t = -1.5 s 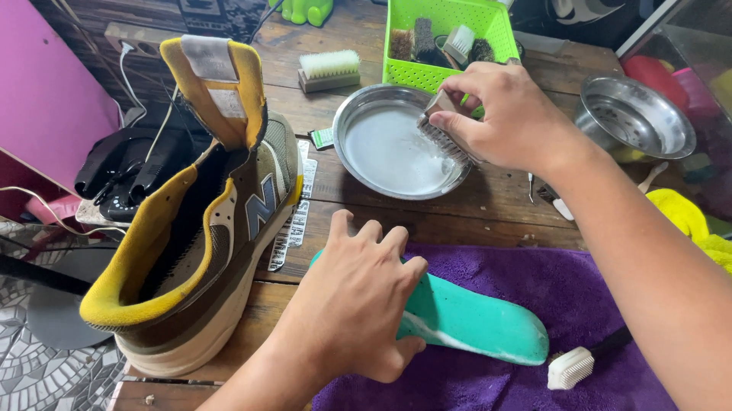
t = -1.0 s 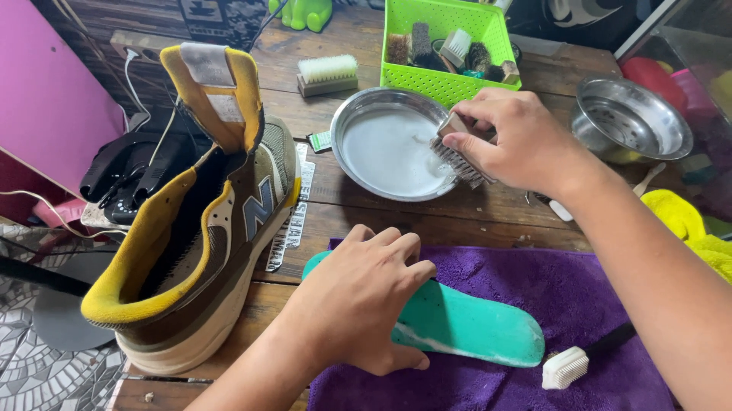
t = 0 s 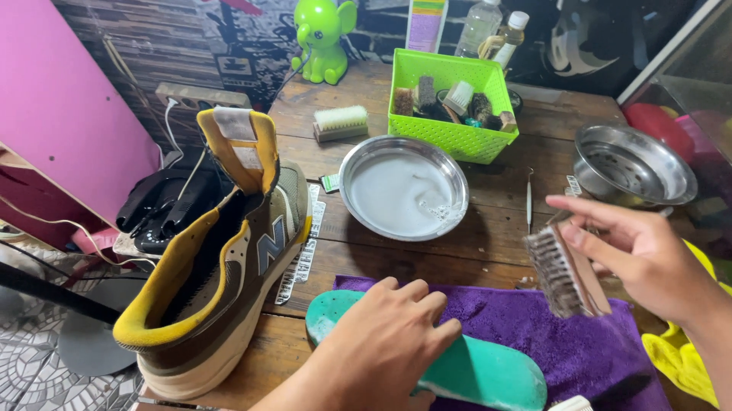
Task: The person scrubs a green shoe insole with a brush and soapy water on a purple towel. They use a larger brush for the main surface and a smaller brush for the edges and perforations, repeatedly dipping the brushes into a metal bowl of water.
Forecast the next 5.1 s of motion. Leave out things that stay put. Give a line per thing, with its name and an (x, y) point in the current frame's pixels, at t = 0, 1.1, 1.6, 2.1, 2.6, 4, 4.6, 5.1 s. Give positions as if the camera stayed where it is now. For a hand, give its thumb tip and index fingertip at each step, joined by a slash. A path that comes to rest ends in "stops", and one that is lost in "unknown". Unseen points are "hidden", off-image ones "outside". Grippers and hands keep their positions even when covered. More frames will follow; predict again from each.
green shoe insole: (440, 360) (411, 349) (413, 332) (409, 337) (406, 338) (394, 343) stops
large wooden scrub brush: (567, 269) (551, 339) (549, 340) (552, 347) (540, 336) (536, 364) (539, 362) (530, 354)
left hand: (428, 394)/(438, 341) (506, 376)/(521, 370) (516, 355)/(524, 353) (493, 354)/(512, 356) (494, 367)/(509, 360) (473, 381)/(488, 373) (472, 376)/(478, 369) (471, 382)/(484, 372)
right hand: (568, 237)/(549, 203) (545, 329)/(523, 297) (555, 408)/(542, 279) (542, 408)/(529, 306) (523, 389)/(525, 298) outside/(506, 342) outside/(514, 336) (520, 408)/(517, 316)

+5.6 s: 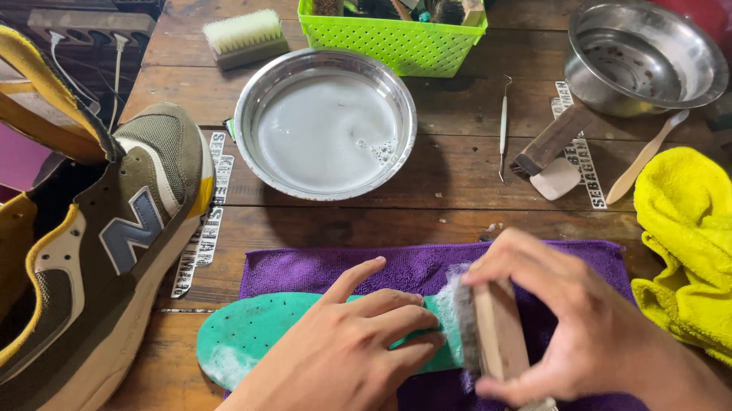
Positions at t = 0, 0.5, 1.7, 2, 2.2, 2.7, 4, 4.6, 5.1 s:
green shoe insole: (320, 331) (323, 328) (322, 330) (322, 330) (323, 331) (350, 334) (343, 338) (376, 364) (368, 356)
large wooden scrub brush: (492, 331) (493, 345) (490, 358) (484, 360) (495, 351) (522, 283) (477, 214) stops
small white brush with black handle: (542, 405) (542, 405) (542, 405) (542, 405) (542, 405) (542, 405) (542, 405) (564, 407) (499, 330)
left hand: (412, 373)/(423, 356) (415, 366)/(428, 351) (413, 368)/(418, 357) (413, 372)/(424, 351) (423, 366)/(431, 343) (395, 392)/(408, 294) (396, 362)/(463, 305) (418, 396)/(493, 363) outside/(423, 372)
right hand: (470, 388)/(471, 288) (463, 401)/(471, 312) (470, 400)/(469, 329) (481, 406)/(462, 335) (481, 406)/(475, 323) (534, 359)/(527, 236) (547, 280)/(529, 239) (594, 393)/(603, 385) (535, 327)/(512, 336)

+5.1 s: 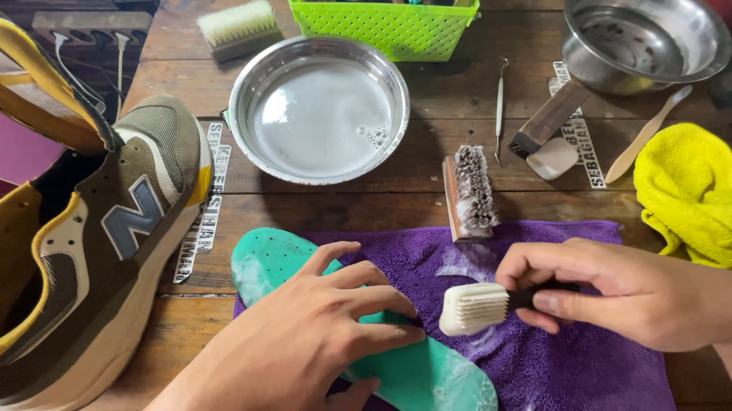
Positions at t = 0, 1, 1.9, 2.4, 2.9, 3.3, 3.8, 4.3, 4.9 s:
green shoe insole: (366, 331) (368, 326) (372, 319) stops
small white brush with black handle: (494, 305) (483, 328) (486, 352) (468, 322) (511, 349) (478, 322) (487, 329) (479, 326) (474, 324)
left hand: (377, 390)/(419, 346) (397, 359)/(420, 343) (389, 358)/(416, 346) (398, 353)/(425, 348) (407, 351)/(425, 345) (407, 347)/(422, 350) (400, 355)/(425, 346) (397, 357)/(422, 350) (393, 358)/(420, 352)
right hand: (530, 301)/(508, 311) (488, 337)/(546, 323) (497, 369)/(551, 345) (467, 337)/(540, 329) (514, 367)/(570, 343) (483, 337)/(502, 311) (477, 353)/(536, 335) (472, 353)/(528, 331) (473, 350)/(513, 322)

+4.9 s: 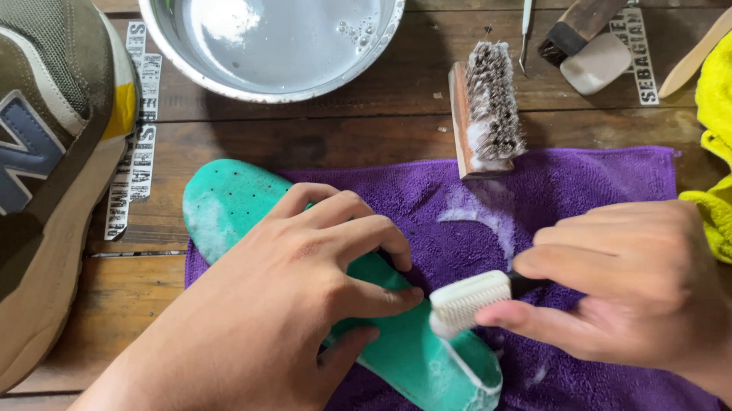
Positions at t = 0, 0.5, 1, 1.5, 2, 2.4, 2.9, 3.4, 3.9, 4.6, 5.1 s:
green shoe insole: (355, 283) (355, 283) (355, 282) (356, 282) (358, 285) (357, 284) (352, 283) (355, 286) (350, 305) (342, 295) (342, 299)
small white brush with black handle: (485, 296) (486, 351) (459, 319) (512, 381) (511, 373) (521, 372) (494, 366) (510, 385) (429, 355) (420, 367) (432, 363)
left hand: (377, 332)/(411, 324) (380, 332)/(415, 317) (384, 332)/(417, 321) (386, 331)/(415, 315) (384, 326)/(413, 314) (388, 328)/(411, 315) (387, 331)/(427, 311) (375, 336)/(414, 315) (347, 348)/(403, 314) (338, 350)/(396, 318) (340, 342)/(395, 320)
right hand: (477, 318)/(529, 282) (480, 373)/(559, 337) (443, 344)/(517, 311) (523, 402)/(560, 358) (524, 392)/(570, 344) (522, 388)/(580, 340) (500, 380)/(563, 344) (521, 403)/(583, 355) (460, 344)/(453, 321) (442, 351)/(446, 331) (462, 349)/(461, 336)

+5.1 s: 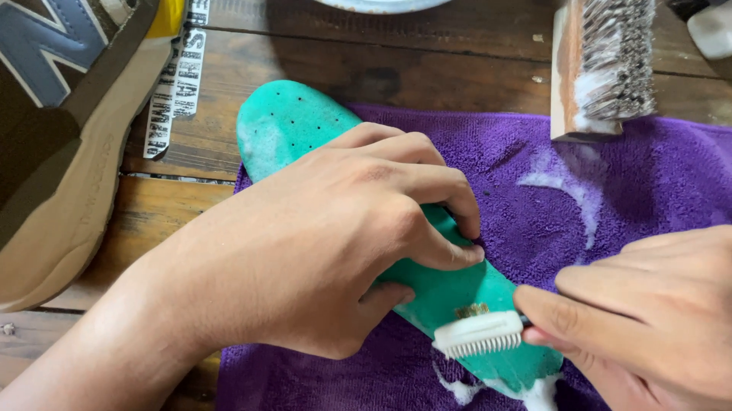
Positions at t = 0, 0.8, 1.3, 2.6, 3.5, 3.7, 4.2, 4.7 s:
green shoe insole: (403, 253) (399, 245) (404, 245) (411, 239) (404, 241) stops
small white brush with black handle: (492, 332) (528, 360) (520, 362) (536, 352) (590, 363) (556, 370) (577, 368) (523, 363)
left hand: (396, 299)/(463, 282) (403, 302)/(480, 280) (412, 300)/(488, 277) (413, 302)/(487, 278) (406, 301)/(483, 275) (415, 302)/(486, 274) (419, 305)/(487, 276) (421, 300)/(487, 276)
right hand: (532, 322)/(528, 308) (561, 350)/(546, 329) (548, 347)/(549, 322) (557, 323)/(634, 340) (626, 349)/(594, 335) (576, 381)/(598, 349) (602, 377)/(636, 345) (538, 369)/(621, 333)

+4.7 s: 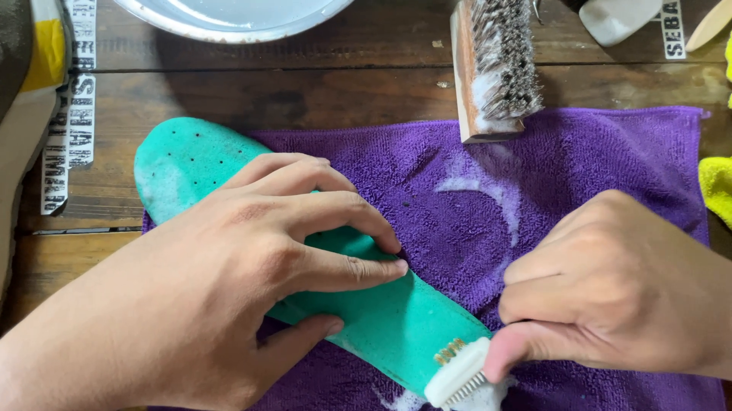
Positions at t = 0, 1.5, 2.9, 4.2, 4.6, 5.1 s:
small white brush with black handle: (469, 369) (485, 354) (513, 356) (501, 366) (487, 344) (508, 373)
right hand: (482, 373)/(559, 325) (488, 281)/(578, 308) (534, 329)/(527, 330) (518, 339)/(556, 334) (495, 305)/(540, 292) (486, 340)/(587, 324)

